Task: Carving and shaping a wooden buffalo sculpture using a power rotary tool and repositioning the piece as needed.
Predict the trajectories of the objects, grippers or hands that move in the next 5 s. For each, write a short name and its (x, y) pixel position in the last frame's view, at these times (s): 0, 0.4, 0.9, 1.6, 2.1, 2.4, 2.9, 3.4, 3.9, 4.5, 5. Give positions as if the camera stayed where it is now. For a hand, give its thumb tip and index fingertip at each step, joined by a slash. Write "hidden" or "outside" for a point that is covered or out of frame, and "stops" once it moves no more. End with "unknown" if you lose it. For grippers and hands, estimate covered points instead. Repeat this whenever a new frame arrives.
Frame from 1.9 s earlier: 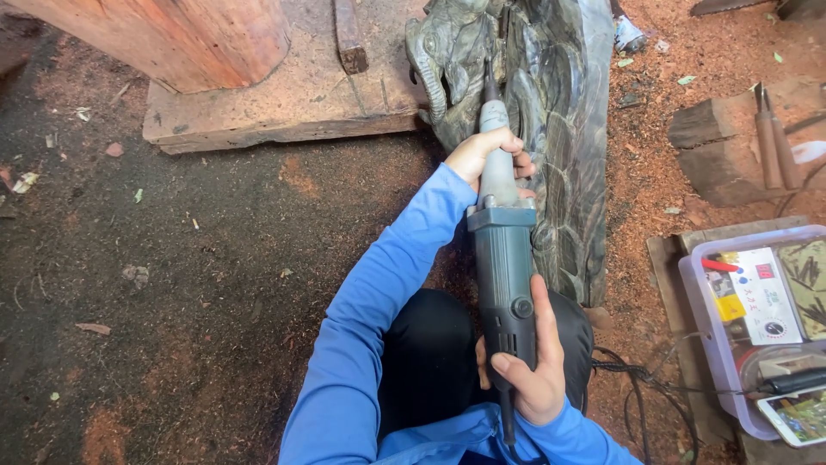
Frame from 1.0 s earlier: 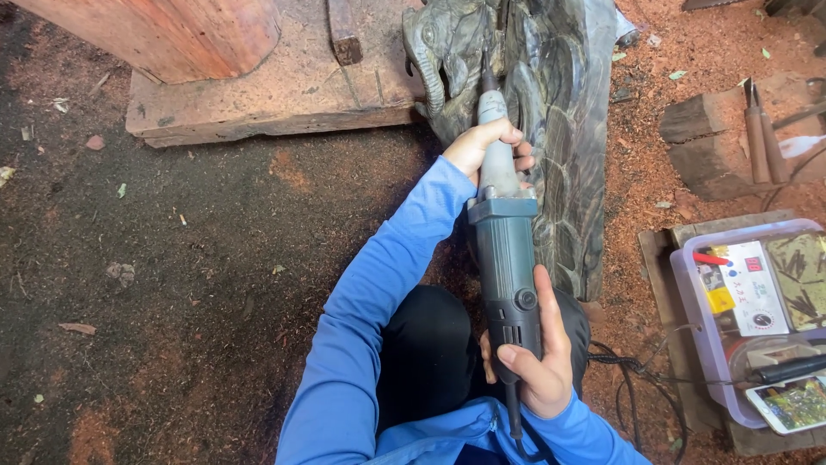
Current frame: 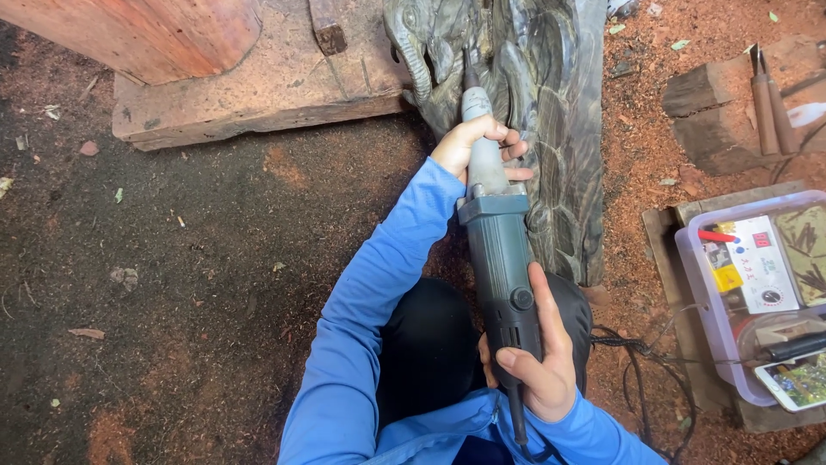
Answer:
left hand: (496, 132)/(507, 131) (493, 131)/(494, 128) (490, 147)/(502, 141) (494, 129)/(500, 127) (489, 134)/(492, 132) (487, 138)/(486, 137) (484, 141)/(483, 139) (478, 146)/(475, 143) (475, 143)/(472, 141) (479, 148)/(481, 146) (482, 153)/(493, 145)
right hand: (508, 359)/(534, 263) (509, 360)/(534, 264) (508, 375)/(531, 280) (497, 356)/(526, 264) (497, 357)/(526, 266) (499, 357)/(523, 268) (497, 358)/(522, 269) (499, 360)/(518, 269) (512, 353)/(527, 262) (534, 355)/(542, 263) (531, 363)/(541, 274)

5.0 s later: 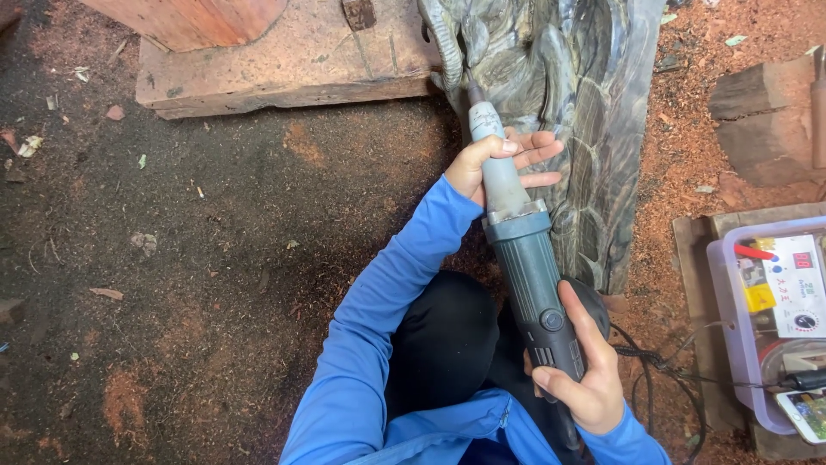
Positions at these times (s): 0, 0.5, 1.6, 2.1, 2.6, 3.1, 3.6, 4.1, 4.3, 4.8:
left hand: (507, 151)/(520, 143) (506, 155)/(537, 137) (499, 159)/(504, 159) (500, 160)/(508, 159) (496, 163)/(505, 169) (488, 159)/(499, 164) (490, 159)/(504, 164) (487, 156)/(498, 160) (492, 156)/(505, 161) (495, 159)/(504, 166)
right hand: (543, 379)/(561, 285) (539, 383)/(557, 291) (536, 383)/(549, 298) stops

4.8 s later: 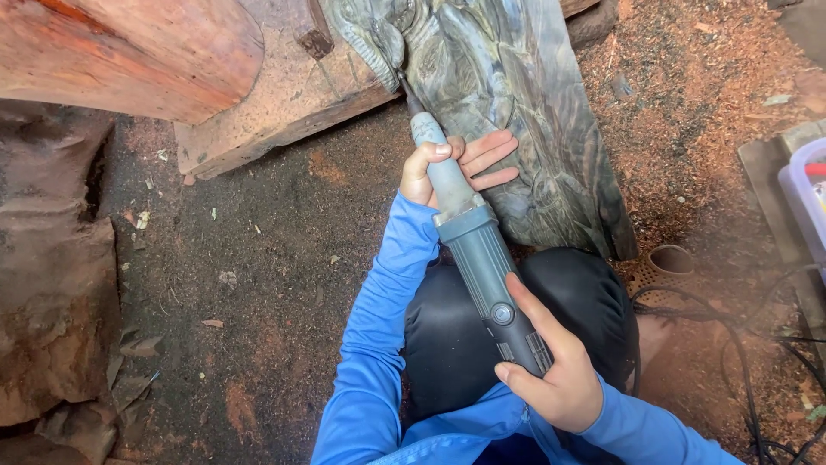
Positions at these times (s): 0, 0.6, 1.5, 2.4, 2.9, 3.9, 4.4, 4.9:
teal and grey power rotary tool: (475, 243) (480, 235) (479, 233) (476, 237) (472, 234) (461, 233) (466, 230) (475, 236)
left hand: (442, 154)/(451, 158) (451, 145)/(454, 154) (454, 139)/(462, 135) (451, 144)/(456, 141) (450, 140)/(454, 135) (431, 138)/(434, 141) (440, 140)/(447, 141) (447, 148)/(447, 153)
right hand: (510, 374)/(510, 285) (516, 364)/(522, 272) (508, 355)/(522, 264) (502, 360)/(518, 270) (497, 352)/(513, 269) (489, 358)/(494, 272) (499, 361)/(504, 275) (503, 357)/(509, 277)

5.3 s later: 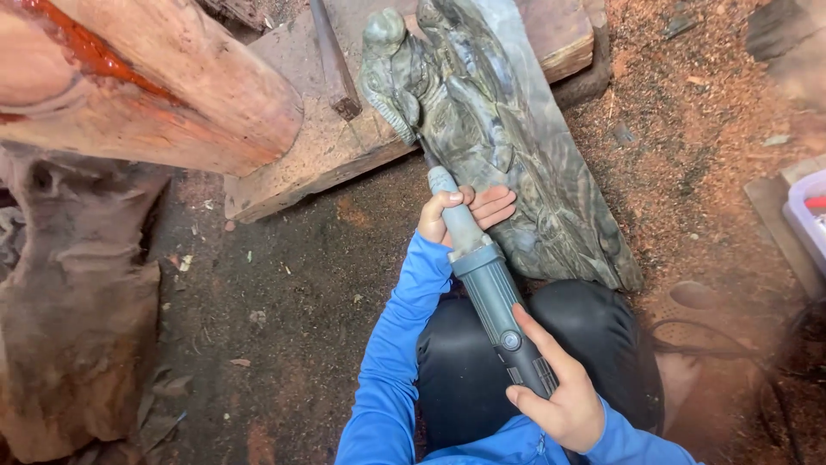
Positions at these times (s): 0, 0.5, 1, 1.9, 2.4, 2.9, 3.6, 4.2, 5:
right hand: (519, 398)/(517, 315) (515, 405)/(511, 319) (517, 406)/(509, 314) (505, 399)/(492, 318) (508, 403)/(493, 326) stops

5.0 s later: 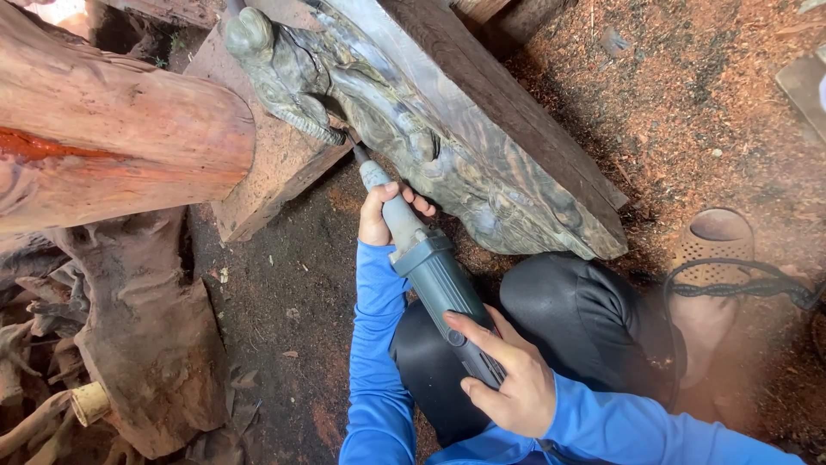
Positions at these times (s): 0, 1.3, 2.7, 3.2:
right hand: (475, 389)/(445, 318) (474, 385)/(447, 318) (472, 371)/(456, 297) (474, 383)/(449, 314)

